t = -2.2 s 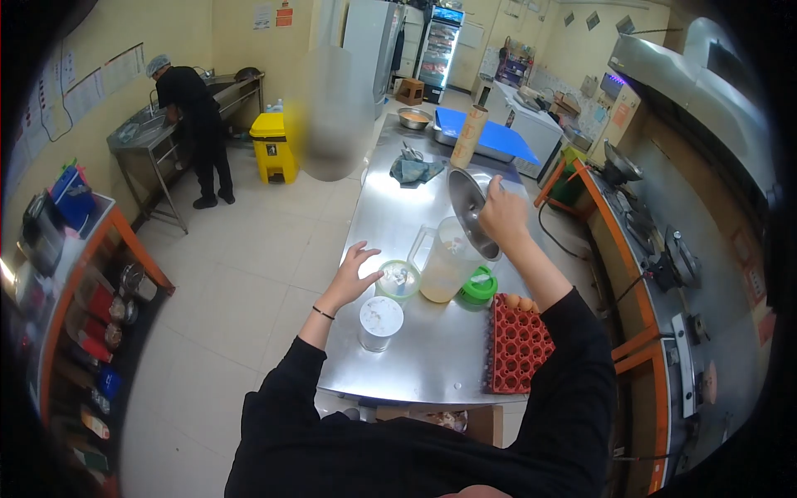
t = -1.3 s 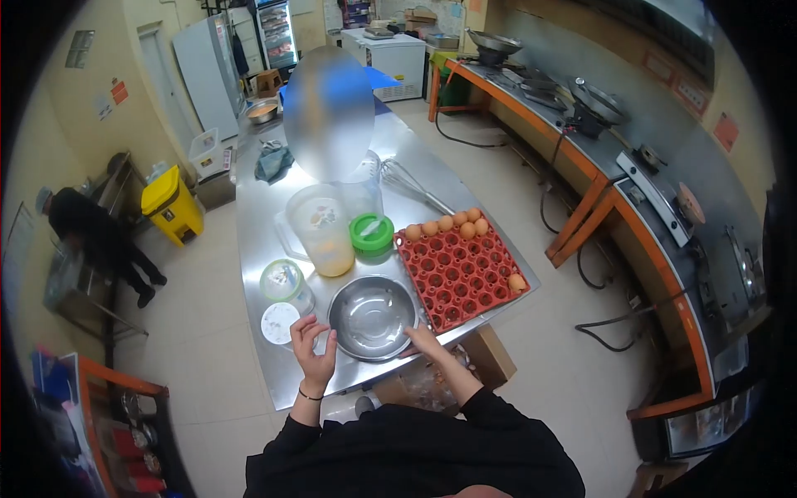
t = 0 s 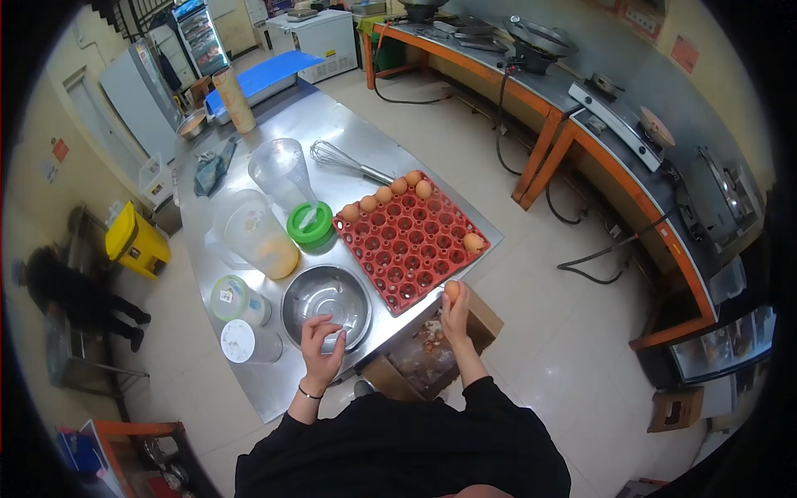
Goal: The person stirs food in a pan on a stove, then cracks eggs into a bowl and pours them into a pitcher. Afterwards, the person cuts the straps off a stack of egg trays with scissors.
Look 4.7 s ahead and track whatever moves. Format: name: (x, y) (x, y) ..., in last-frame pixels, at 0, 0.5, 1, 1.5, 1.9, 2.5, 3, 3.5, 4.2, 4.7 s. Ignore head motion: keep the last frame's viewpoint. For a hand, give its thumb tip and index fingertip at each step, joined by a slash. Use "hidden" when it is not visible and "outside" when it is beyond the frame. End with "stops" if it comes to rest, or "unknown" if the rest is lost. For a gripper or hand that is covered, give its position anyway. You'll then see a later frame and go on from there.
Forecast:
brown egg: (452, 290) (416, 300) (317, 304) (338, 310) hidden hidden hidden hidden hidden hidden
brown egg: (350, 213) (350, 213) (350, 213) (350, 213) (350, 213) (352, 210) (456, 293) (406, 298) (318, 304) (431, 327)
left hand: (341, 334)/(338, 329) (372, 320)/(368, 293) (318, 314)/(315, 293) (337, 325)/(332, 304) (409, 346)/(404, 322) (342, 353)/(337, 338) (334, 336)/(331, 325) (348, 324)/(344, 306) (310, 318)/(312, 301) (420, 347)/(419, 325)
right hand: (445, 294)/(458, 281) (426, 285)/(408, 292) (324, 310)/(319, 294) (362, 312)/(352, 286) (430, 302)/(435, 278) (349, 215)/(359, 204) (447, 297)/(462, 282) (417, 287)/(398, 291) (332, 309)/(320, 292) (429, 338)/(427, 310)

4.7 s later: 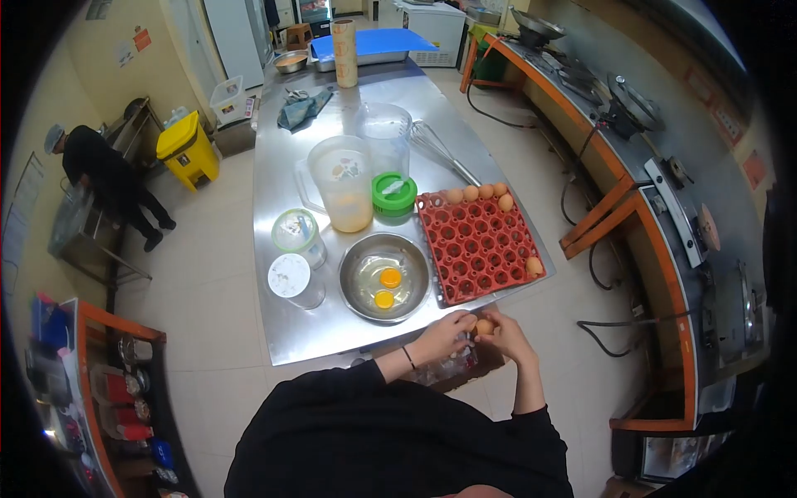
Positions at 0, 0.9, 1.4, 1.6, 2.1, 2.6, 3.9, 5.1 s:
brown egg: (455, 195) (497, 236) (503, 299) (498, 301) (398, 279) (387, 268) hidden hidden
brown egg: (471, 193) (471, 193) (471, 193) (471, 193) (471, 193) (471, 193) (474, 194) (418, 288)
left hand: (467, 340)/(474, 320) (383, 308)/(386, 295) (412, 306)/(416, 294) (411, 306)/(414, 292) (396, 293)/(397, 271) (380, 282)/(381, 260) (399, 301)/(401, 281) (414, 301)/(418, 272)
right hand: (477, 336)/(483, 310) (490, 236)/(503, 223) (498, 299)/(512, 291) (505, 297)/(497, 293) (402, 286)/(399, 274) (392, 276)/(390, 254) (466, 195)/(480, 190) (430, 279)/(420, 279)

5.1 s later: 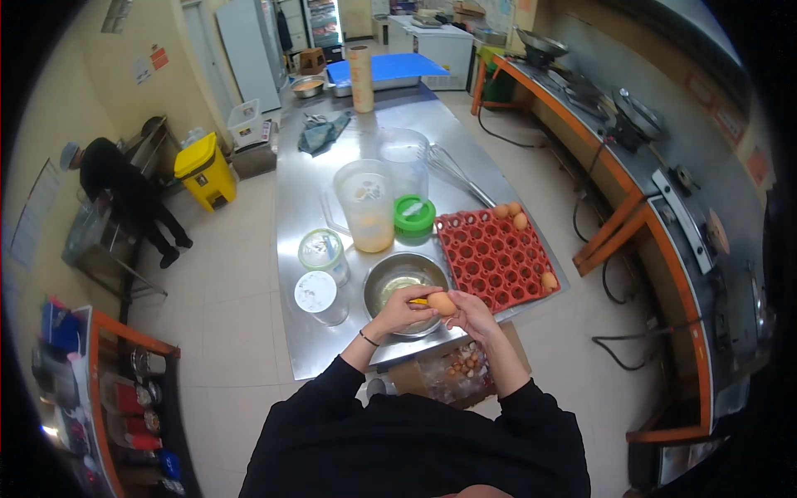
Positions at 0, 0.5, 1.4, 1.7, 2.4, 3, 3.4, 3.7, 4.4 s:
brown egg: (441, 303) (412, 288) (412, 280) (459, 305) hidden hidden hidden hidden hidden
brown egg: (501, 210) (501, 210) (501, 210) (501, 210) (500, 211) (527, 312) (516, 314) (491, 311) (415, 288)
left hand: (437, 314)/(440, 287) (413, 300)/(408, 280) (406, 296)/(407, 280) (449, 315)/(448, 296) (456, 329)/(460, 312) (426, 310)/(428, 295) (430, 313)/(433, 301) (449, 321)/(452, 295) (413, 299)/(411, 280)
right hand: (452, 293)/(442, 294) (412, 298)/(413, 278) (425, 286)/(413, 271) (459, 317)/(460, 293) (494, 212)/(501, 207) (524, 312)/(529, 304) (514, 316)/(520, 309) (506, 303)/(487, 305) (420, 297)/(418, 275)

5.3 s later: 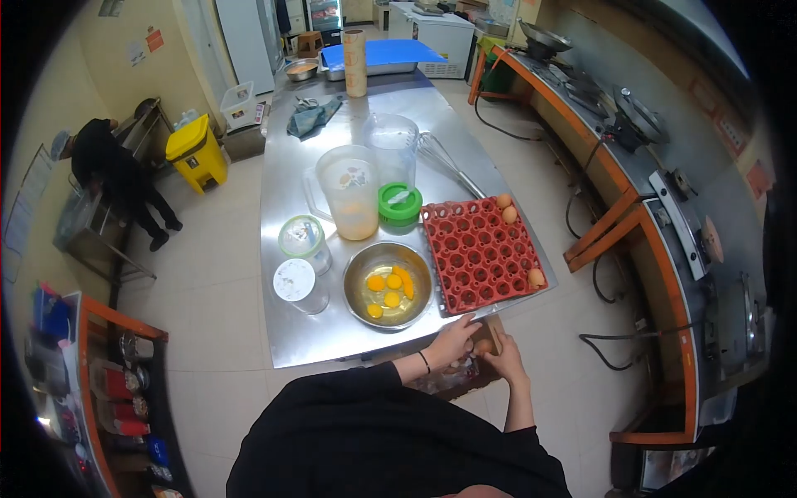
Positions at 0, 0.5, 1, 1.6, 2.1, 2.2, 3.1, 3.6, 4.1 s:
brown egg: (509, 214) (509, 212) (527, 268) (497, 311) (417, 290) (410, 285) (469, 360) hidden hidden
brown egg: (503, 200) (503, 200) (503, 200) (503, 200) (503, 200) (503, 200) (503, 200) (501, 201) (514, 299)
left hand: (468, 342)/(479, 325) (430, 331)/(434, 311) (400, 324)/(401, 309) (425, 336)/(427, 319) (414, 303)/(416, 279) (408, 299)/(408, 275) (455, 345)/(465, 320) (381, 325)/(380, 315) (401, 314)/(402, 308)
right hand: (488, 349)/(496, 330) (505, 216)/(517, 208) (520, 270)/(534, 255) (505, 310)/(498, 305) (422, 295)/(417, 281) (411, 297)/(410, 274) (483, 343)/(488, 330) (496, 200)/(508, 190) (511, 299)/(517, 291)

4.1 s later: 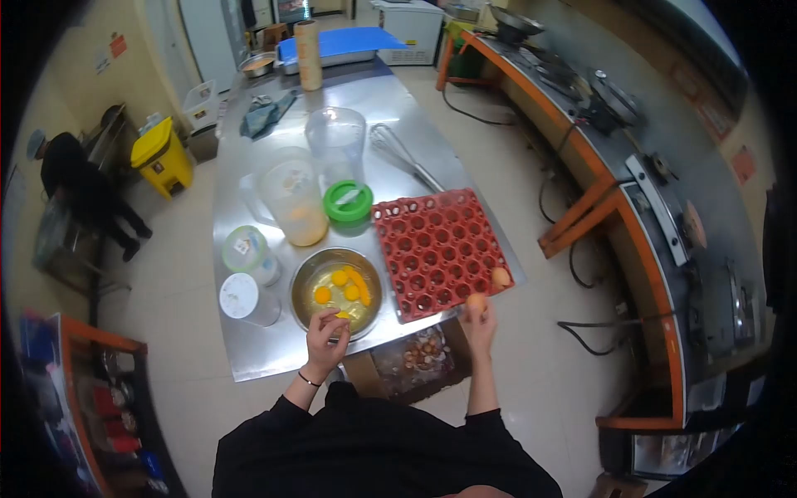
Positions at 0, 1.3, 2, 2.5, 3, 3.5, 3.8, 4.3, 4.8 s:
stainless steel bowl: (336, 293) (336, 293) (336, 293) (338, 288) (351, 185) (307, 135) (285, 134) (255, 147) (346, 210)
brown egg: (476, 303) (333, 283) (433, 365) hidden hidden hidden hidden hidden hidden
left hand: (346, 329)/(346, 323) (332, 294)/(332, 270) (414, 368)/(423, 345) (314, 387)/(320, 360) (288, 390)/(290, 358) (269, 390)/(268, 360) (265, 390)/(264, 361) (280, 390)/(281, 362) (311, 390)/(317, 368)
right hand: (471, 304)/(479, 293) (342, 280)/(347, 267) (436, 353)/(444, 339) (368, 312)/(370, 296) (402, 193)/(401, 199) (333, 102)/(346, 114) (285, 100)/(300, 96) (261, 133)/(267, 95) (384, 243)/(379, 244)

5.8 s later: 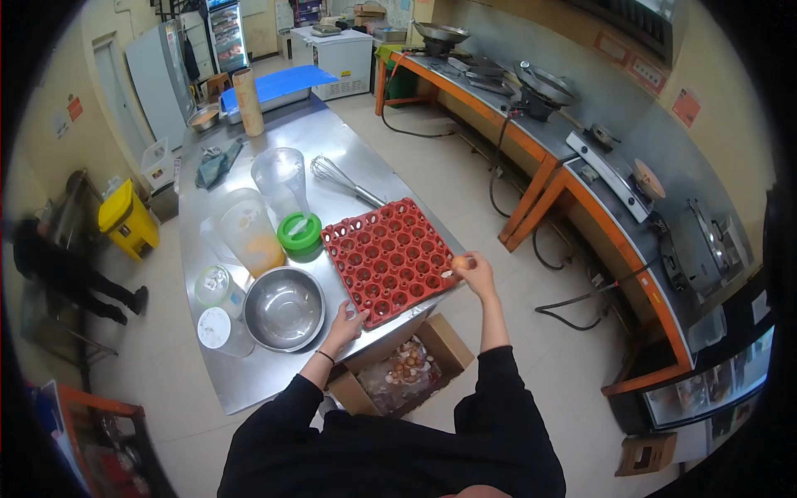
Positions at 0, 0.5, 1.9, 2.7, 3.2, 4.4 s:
red plastic egg tray: (391, 263) (391, 262) (389, 260) (395, 257) (456, 387) hidden
open cardboard box of eggshells: (401, 370) (401, 370) (401, 370) (401, 370) (385, 387) (381, 385)
left hand: (367, 311)/(347, 301) (364, 307)/(342, 294) (362, 384)/(348, 373) (342, 424)/(332, 415) (355, 435)/(349, 427) (379, 398)/(374, 385)
right hand: (453, 270)/(460, 261) (456, 288)/(458, 275) (459, 277)/(457, 276) (418, 295)/(419, 290) (481, 418)/(476, 405) (387, 320)/(385, 318)

